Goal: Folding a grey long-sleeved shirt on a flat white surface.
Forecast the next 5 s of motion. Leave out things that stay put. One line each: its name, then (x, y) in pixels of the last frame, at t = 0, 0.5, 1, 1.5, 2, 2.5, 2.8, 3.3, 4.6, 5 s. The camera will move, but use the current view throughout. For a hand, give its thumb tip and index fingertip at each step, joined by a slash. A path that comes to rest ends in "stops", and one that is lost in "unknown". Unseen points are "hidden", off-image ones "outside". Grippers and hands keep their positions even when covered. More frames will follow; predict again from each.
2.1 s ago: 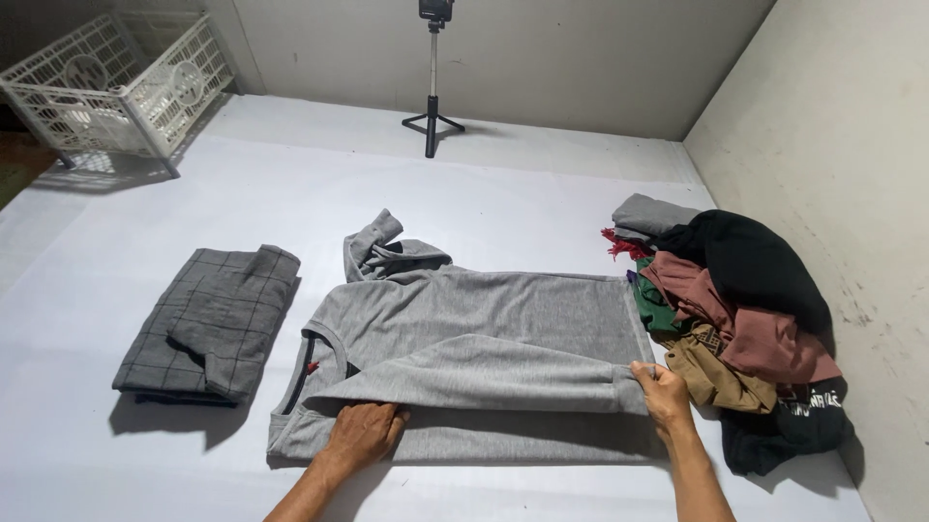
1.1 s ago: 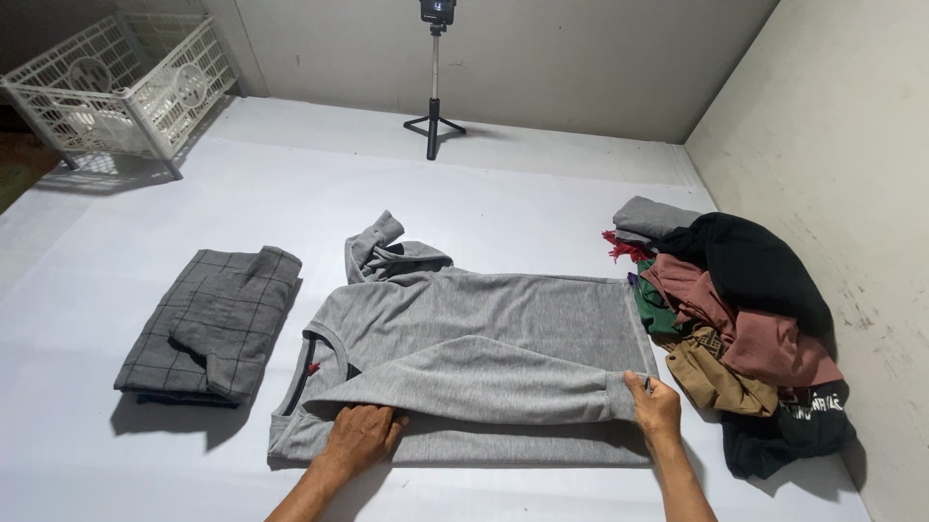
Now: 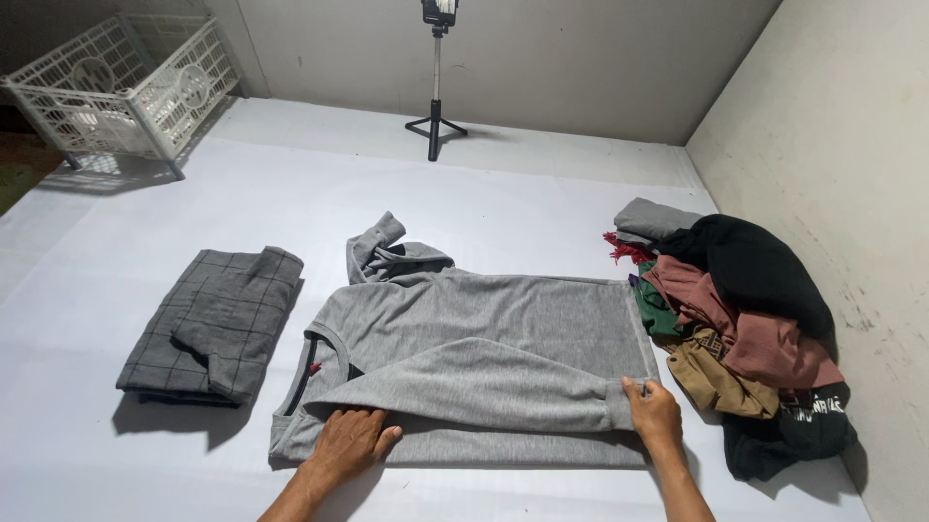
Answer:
left hand: (397, 431)/(379, 426) (394, 433)/(373, 428) (388, 433)/(371, 407) (399, 441)/(383, 407) (402, 443)/(378, 436) (378, 411)/(376, 386) (364, 401)/(366, 393) (371, 408)/(372, 400) (427, 375)/(416, 372) (422, 371)/(418, 367)
right hand: (622, 379)/(641, 409) (625, 383)/(638, 405) (624, 381)/(638, 402) (631, 372)/(645, 397) (636, 364)/(647, 386) (631, 371)/(642, 392) (638, 365)/(650, 386) (636, 367)/(646, 386) (617, 379)/(651, 370) (449, 350)/(454, 344)

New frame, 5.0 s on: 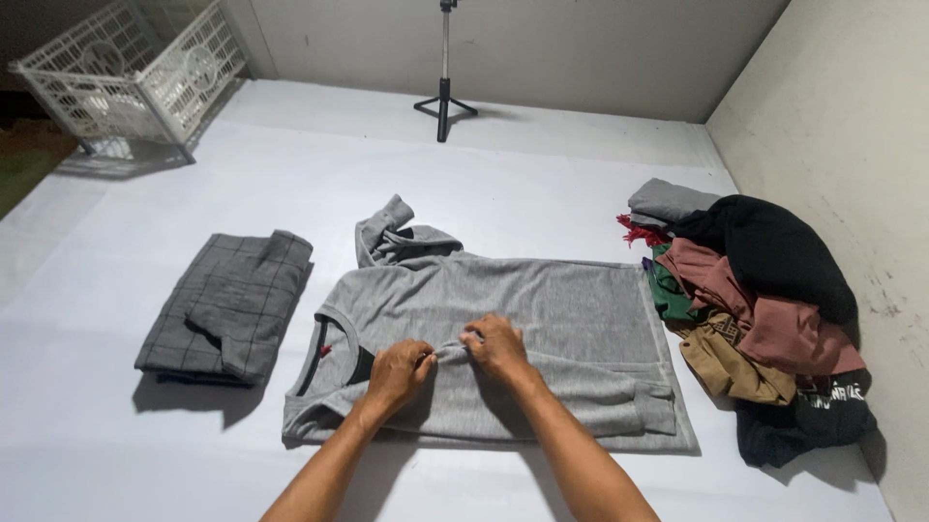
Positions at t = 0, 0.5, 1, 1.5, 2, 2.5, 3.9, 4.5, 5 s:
left hand: (434, 359)/(429, 354) (433, 356)/(429, 354) (431, 359)/(425, 349) (420, 406)/(412, 360) (412, 409)/(403, 364) (400, 408)/(384, 370) (406, 237)/(391, 208) (414, 305)/(404, 273) (439, 361)/(431, 317)
right hand: (461, 337)/(466, 331) (454, 332)/(461, 338) (466, 336)/(478, 324) (546, 406)/(566, 363) (589, 404)/(614, 367) (597, 412)/(622, 381) (576, 324)/(600, 297) (582, 322)/(609, 294) (580, 344)/(606, 311)

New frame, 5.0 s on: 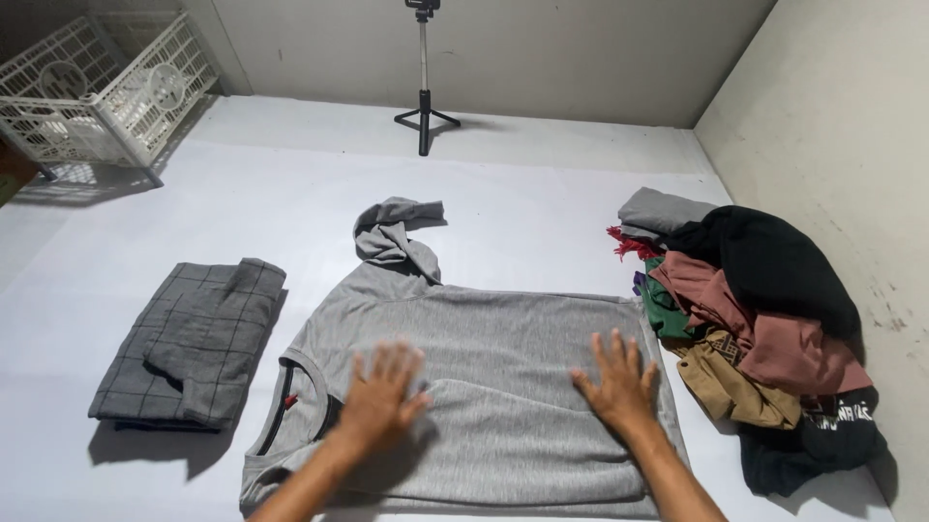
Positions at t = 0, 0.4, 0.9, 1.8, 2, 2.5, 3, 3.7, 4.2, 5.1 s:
grey long-sleeved shirt: (464, 389) (464, 390) (464, 388) (464, 374) (463, 378) (463, 375) (463, 374) (467, 368) (468, 373) (469, 376)
left hand: (423, 397)/(413, 350) (439, 449)/(431, 392) (434, 392)/(423, 348) (488, 417)/(485, 364) (492, 437)/(487, 380) (494, 438)/(488, 382) (495, 435)/(488, 384) (499, 433)/(493, 379) (424, 354)/(418, 318) (382, 336)/(364, 298)
right hand: (574, 370)/(600, 334) (590, 377)/(618, 343) (558, 368)/(584, 333) (489, 325)/(489, 297) (470, 323)/(469, 296) (454, 293)/(454, 275) (452, 287)/(456, 284) (458, 288)/(458, 262) (507, 343)/(516, 309) (584, 352)/(612, 316)

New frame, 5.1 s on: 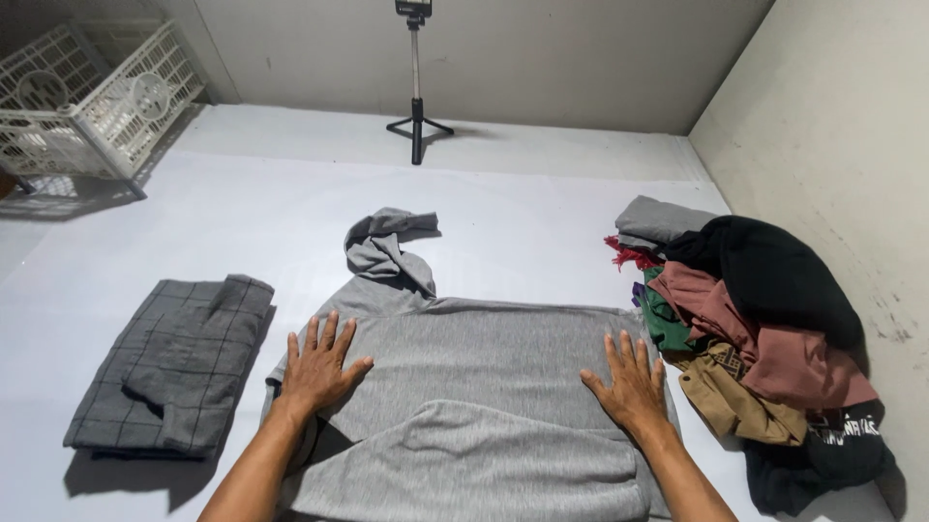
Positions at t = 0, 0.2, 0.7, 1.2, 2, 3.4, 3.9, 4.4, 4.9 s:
grey long-sleeved shirt: (462, 403) (463, 402) (466, 398) (468, 399) (474, 411) (473, 450) (474, 450) (467, 455) (466, 457)
left hand: (370, 362)/(351, 322) (369, 363)/(352, 322) (379, 314)/(351, 269) (393, 312)/(377, 251) (373, 305)/(366, 296) (340, 441)/(342, 431) (346, 354)/(325, 335) (397, 353)/(396, 353) (311, 379)/(289, 364)
right hand: (582, 375)/(610, 337) (589, 376)/(616, 338) (615, 331)/(617, 301) (616, 327)/(615, 304) (648, 359)/(637, 343) (681, 453)/(667, 432) (660, 421)/(658, 390) (631, 391)/(635, 388) (636, 391)/(637, 386)

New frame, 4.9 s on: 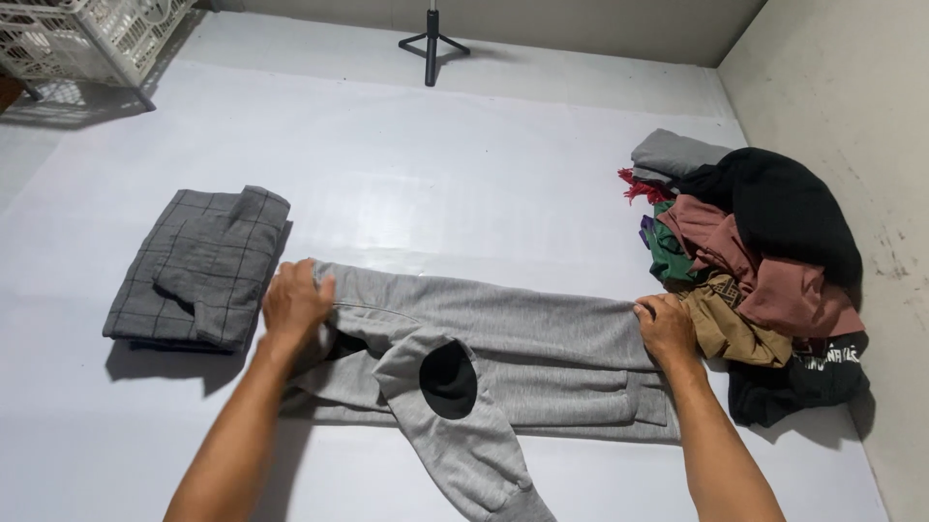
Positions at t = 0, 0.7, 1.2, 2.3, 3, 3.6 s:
left hand: (332, 278)/(310, 264) (310, 267)/(300, 272) (444, 307)/(453, 297) (373, 308)/(364, 263) (384, 320)/(375, 283) (417, 364)/(421, 338)
right hand: (636, 307)/(638, 303) (638, 303)/(640, 302) (473, 327)/(467, 302) (597, 333)/(618, 298) (559, 375)/(581, 335) (483, 499)/(470, 472)

